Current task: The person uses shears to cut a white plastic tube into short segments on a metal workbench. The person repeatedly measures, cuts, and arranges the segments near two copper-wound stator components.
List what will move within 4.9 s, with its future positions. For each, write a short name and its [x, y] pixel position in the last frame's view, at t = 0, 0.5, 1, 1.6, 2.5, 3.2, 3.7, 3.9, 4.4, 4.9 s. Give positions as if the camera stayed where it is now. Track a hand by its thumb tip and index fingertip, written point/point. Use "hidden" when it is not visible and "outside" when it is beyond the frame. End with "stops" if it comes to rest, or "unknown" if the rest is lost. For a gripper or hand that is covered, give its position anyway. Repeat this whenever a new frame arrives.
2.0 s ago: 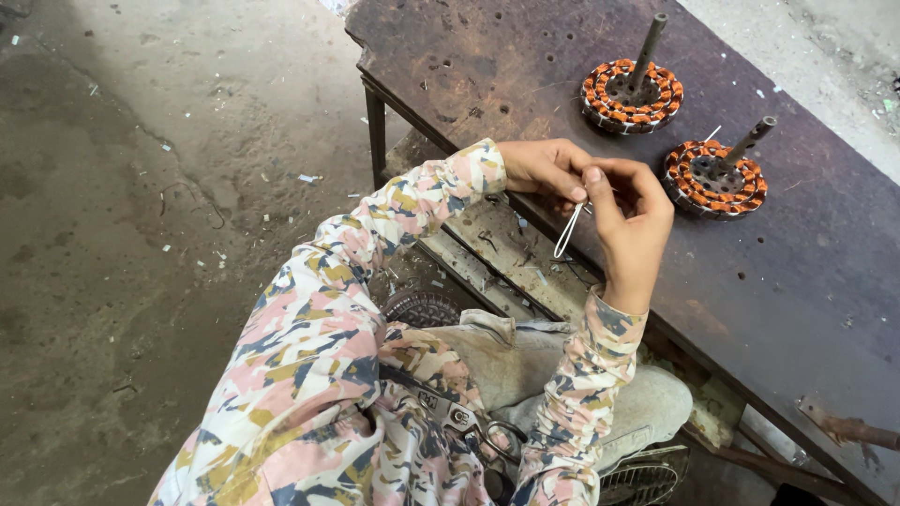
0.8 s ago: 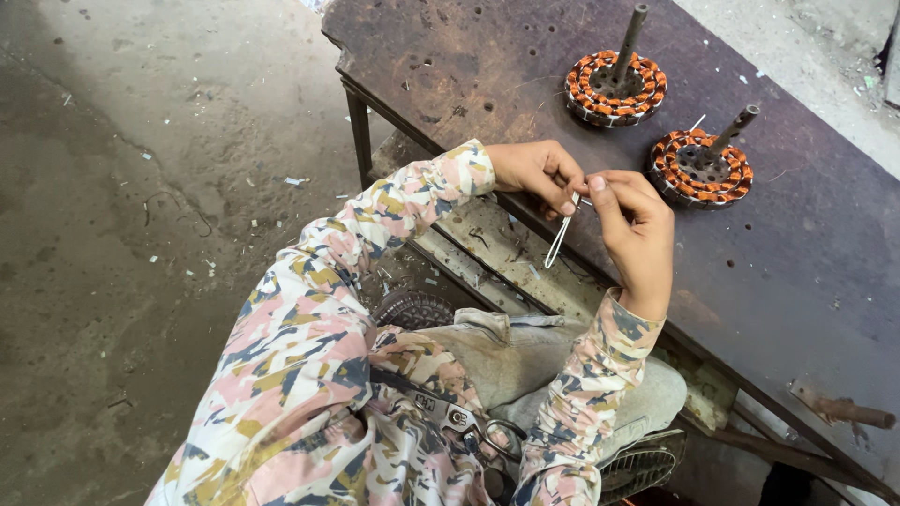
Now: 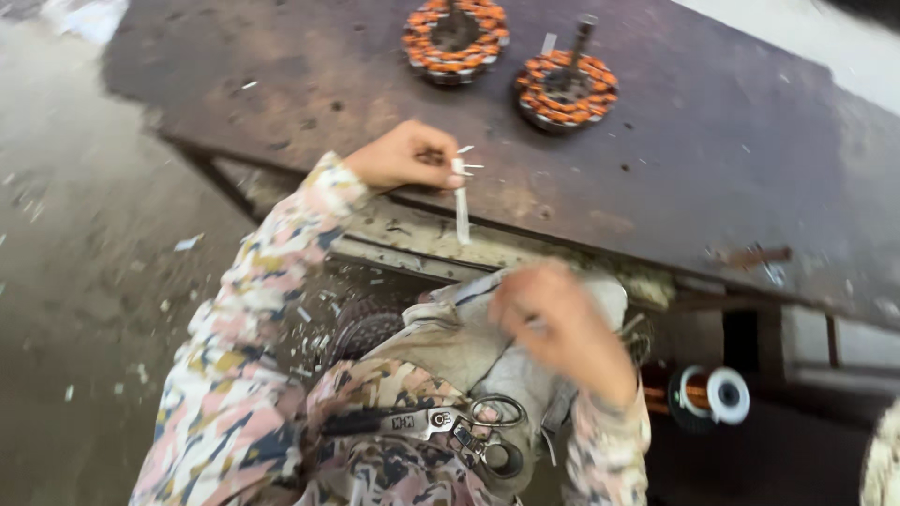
large metal shears: [436, 420] [440, 425] [460, 428] [537, 300] [519, 264] [550, 263] [574, 277] [583, 274] [584, 278] [587, 271]
long white plastic tube: [461, 205] [477, 190] [466, 210] [694, 126] [683, 171] [677, 169] [679, 211] [683, 208] stops
left hand: [454, 185]/[453, 182] [447, 183]/[452, 174] [431, 199]/[433, 187] [614, 120]/[605, 119] [635, 171]/[635, 166] [631, 171]/[630, 171] [644, 213]/[641, 210] [649, 214]/[648, 210] [655, 217]/[652, 211] [657, 212]/[654, 209]
right hand: [509, 315]/[507, 308] [506, 464]/[496, 416] [518, 452]/[519, 425] [532, 322]/[540, 337] [515, 291]/[515, 269] [535, 301]/[549, 290] [532, 305]/[564, 278] [544, 296]/[580, 267] [542, 301]/[577, 272] [561, 302]/[574, 265]

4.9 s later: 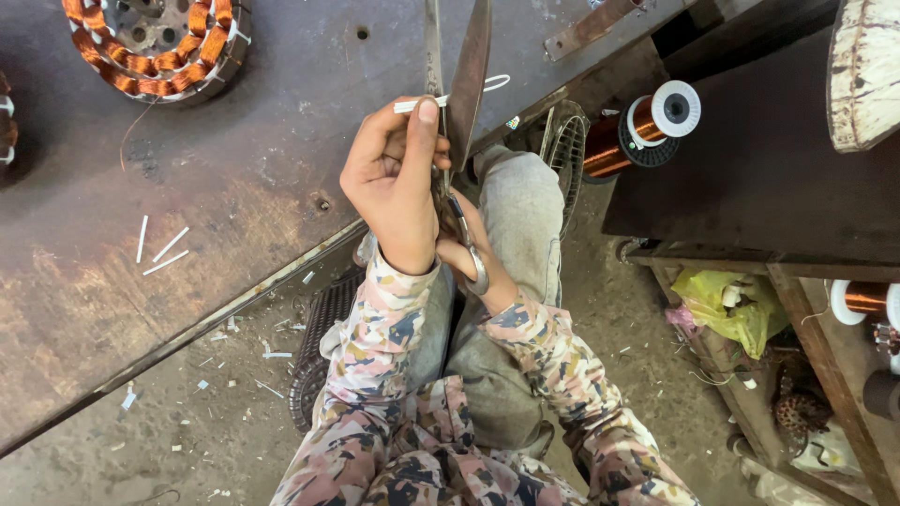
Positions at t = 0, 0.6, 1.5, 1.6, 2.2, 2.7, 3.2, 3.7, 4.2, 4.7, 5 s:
large metal shears: [450, 152] [445, 152] [435, 152] [435, 151] [416, 156] [409, 159] [417, 150] [427, 145] [446, 146] [470, 202] [509, 393]
long white plastic tube: [447, 98] [435, 95] [420, 97] [419, 97] [404, 89] [478, 97] stops
short white tube segment: hidden hidden hidden hidden [374, 86] [356, 78] [368, 76] [383, 78] [247, 112] [156, 224] [138, 228]
left hand: [427, 113]/[423, 103] [416, 111]/[414, 98] [404, 107]/[403, 97] [402, 107]/[402, 97] [389, 93]/[389, 86] [365, 85]/[365, 76] [378, 84]/[378, 78] [393, 86]/[393, 80] [271, 125]/[265, 121] [175, 237]/[169, 246] [158, 239]/[157, 247]
right hand: [438, 247]/[425, 180] [440, 251]/[419, 187] [434, 255]/[434, 205] [433, 256]/[434, 208] [408, 256]/[400, 226] [401, 262]/[396, 233] [411, 245]/[411, 187] [411, 237]/[409, 209] [420, 228]/[425, 217] [431, 278]/[445, 267] [533, 412]/[541, 397]

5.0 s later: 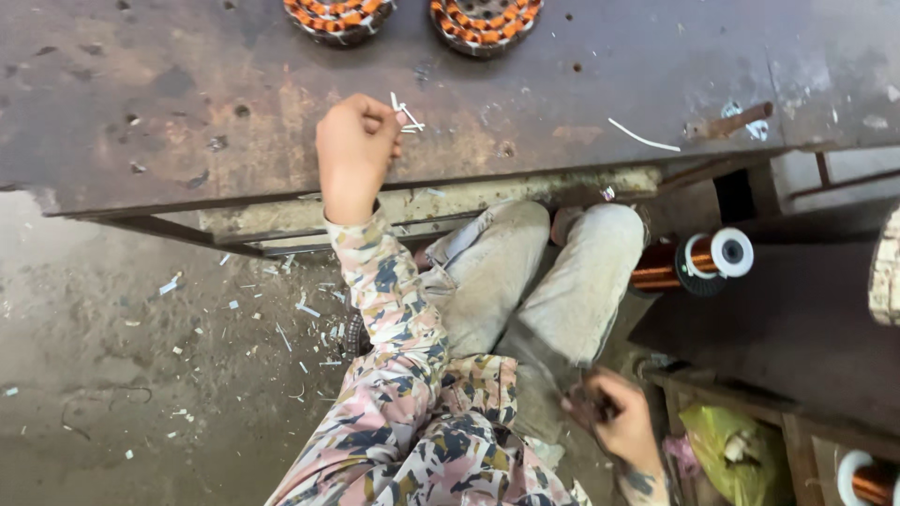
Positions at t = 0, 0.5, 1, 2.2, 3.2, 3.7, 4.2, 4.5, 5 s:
large metal shears: [560, 377] [518, 399] [538, 392] stops
long white plastic tube: [643, 138] [643, 138] [643, 138] [679, 119] [694, 131] [663, 123] [662, 132] stops
short white tube segment: [394, 103] [399, 90] [440, 69] [505, 83] [640, 116] [619, 107] [634, 110] [641, 115] [666, 119]
left hand: [400, 117]/[393, 123] [406, 99]/[397, 103] [449, 83]/[442, 78] [515, 89]/[506, 83] [638, 124]/[629, 85] [618, 108]/[606, 81] [634, 115]/[621, 91] [635, 120]/[628, 94] [654, 131]/[656, 106]
right hand: [571, 405]/[584, 392] [568, 450]/[562, 419] [599, 222]/[615, 188] [770, 121]/[777, 99] [834, 146]/[842, 129] [754, 129]/[756, 115] [723, 119]/[728, 113] [706, 128]/[710, 119] [680, 137]/[695, 132]

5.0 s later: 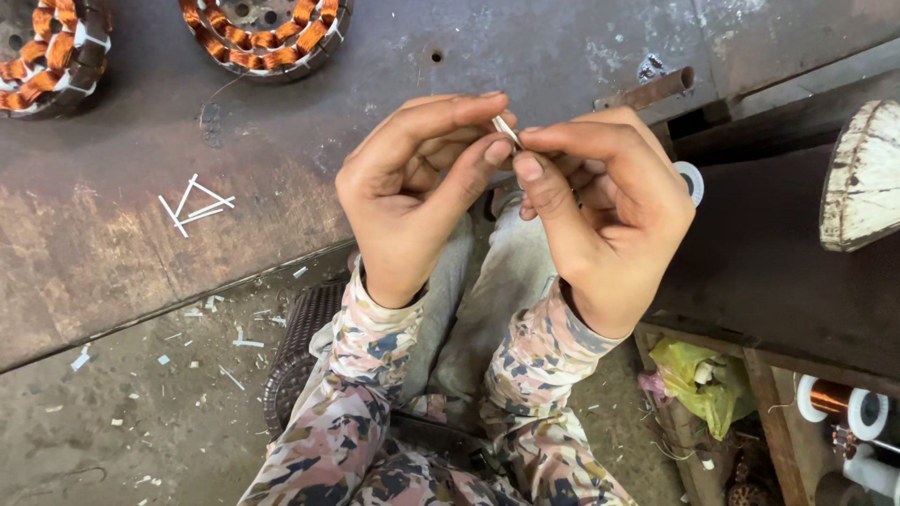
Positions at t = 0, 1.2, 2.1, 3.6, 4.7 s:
long white plastic tube: [509, 134] [529, 147] [527, 134] [508, 124] [469, 148]
short white tube segment: [502, 126] [511, 125] [511, 115] [492, 118] [443, 134]
left hand: [492, 144]/[482, 111] [491, 139]/[488, 106] [496, 126]/[486, 100] [511, 141]/[428, 34] [481, 158]/[355, 49]
right hand: [520, 153]/[539, 144] [540, 163]/[552, 140] [533, 144]/[550, 128] [536, 170]/[543, 135] [547, 447]/[536, 405]

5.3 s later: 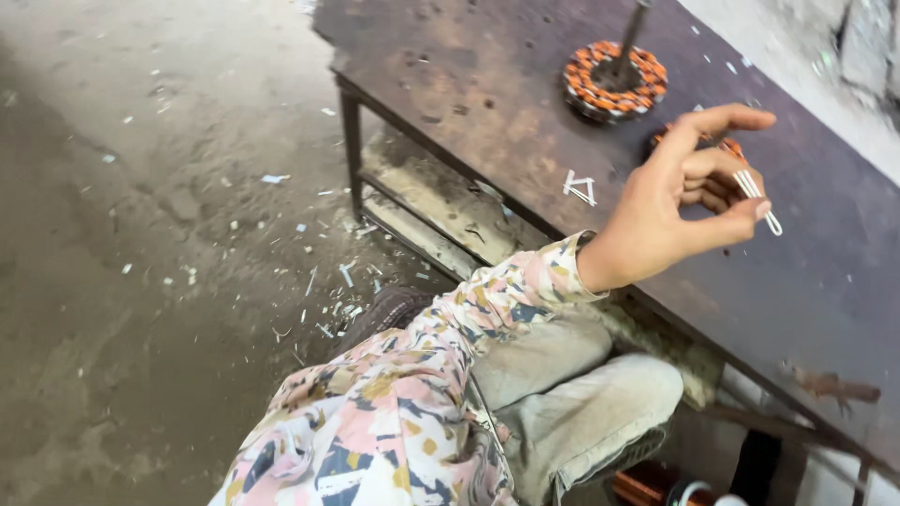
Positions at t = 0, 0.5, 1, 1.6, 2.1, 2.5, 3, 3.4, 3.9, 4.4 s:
large metal shears: [485, 419] [485, 419] [547, 253] [487, 251] [494, 253] [497, 248] [497, 250] [493, 247] [490, 242] [472, 266]
long white plastic tube: [758, 202] [465, 183] [468, 171] [494, 199] [498, 202] [497, 202] [496, 201] [495, 197] [486, 139] [541, 167]
left hand: [760, 221]/[750, 133] [470, 190]/[449, 132] [469, 176]/[442, 130] [494, 202]/[471, 163] [502, 206]/[482, 177] [502, 207]/[484, 182] [501, 205]/[483, 184] [502, 201]/[483, 179] [495, 146]/[492, 123] [532, 172]/[553, 152]

